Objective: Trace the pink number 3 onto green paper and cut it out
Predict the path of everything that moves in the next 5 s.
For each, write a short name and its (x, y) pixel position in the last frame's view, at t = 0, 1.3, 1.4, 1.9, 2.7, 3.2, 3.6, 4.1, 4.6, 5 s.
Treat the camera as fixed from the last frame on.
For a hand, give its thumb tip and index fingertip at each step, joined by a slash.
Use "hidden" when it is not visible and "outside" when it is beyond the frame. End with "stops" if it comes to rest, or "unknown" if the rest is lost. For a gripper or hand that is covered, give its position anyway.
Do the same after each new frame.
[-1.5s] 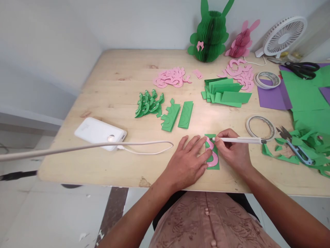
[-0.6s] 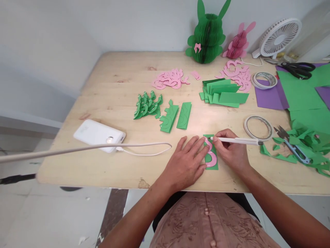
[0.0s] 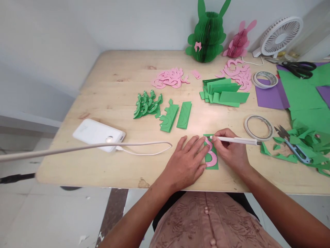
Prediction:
white pen: (235, 140) (237, 140) (237, 140) (237, 140) (237, 140) (236, 141) (236, 141) (236, 147) stops
right hand: (213, 138)/(215, 140) (215, 138)/(217, 142) (215, 139)/(217, 141) (215, 139)/(217, 142) (215, 140)/(217, 143) (214, 139)/(217, 143) (214, 140)/(216, 143) (215, 143)/(217, 146) stops

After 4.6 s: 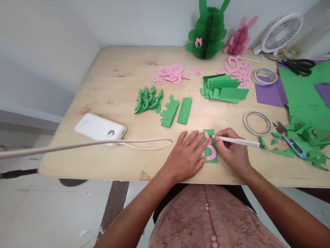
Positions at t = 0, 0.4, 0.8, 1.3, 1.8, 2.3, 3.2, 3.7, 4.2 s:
white pen: (237, 141) (238, 141) (239, 142) (241, 141) (240, 140) (241, 145) stops

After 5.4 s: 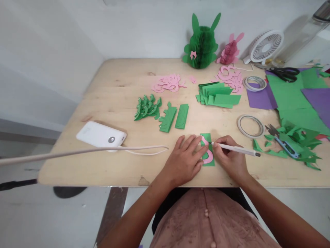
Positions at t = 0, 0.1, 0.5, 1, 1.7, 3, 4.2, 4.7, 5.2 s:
white pen: (237, 149) (237, 149) (237, 149) (235, 167) (227, 186) stops
right hand: (215, 145)/(216, 147) (215, 144)/(216, 146) (215, 144)/(216, 146) (216, 152)/(210, 147) (214, 161)/(205, 155) stops

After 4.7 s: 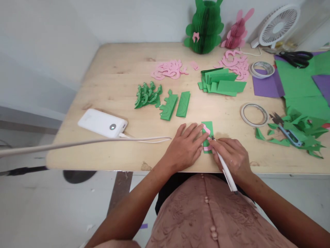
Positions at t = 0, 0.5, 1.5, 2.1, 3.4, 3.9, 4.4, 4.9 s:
white pen: (226, 170) (226, 170) (225, 170) (226, 171) (230, 179) stops
right hand: (214, 149)/(208, 143) (215, 149)/(207, 143) (214, 149)/(207, 143) (214, 149)/(209, 144) (211, 156)/(204, 152) stops

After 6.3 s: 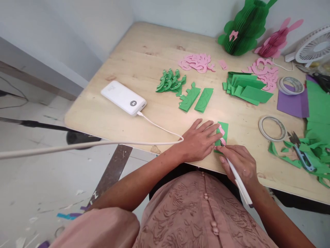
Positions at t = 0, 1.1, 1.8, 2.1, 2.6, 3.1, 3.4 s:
white pen: (238, 179) (238, 180) (240, 179) (240, 179) (239, 181) (238, 179) (260, 166)
right hand: (221, 156)/(217, 150) (222, 155)/(217, 150) (223, 156)/(218, 149) (222, 156)/(217, 150) (223, 156)/(217, 150) (223, 155)/(217, 150) (241, 147)/(235, 139)

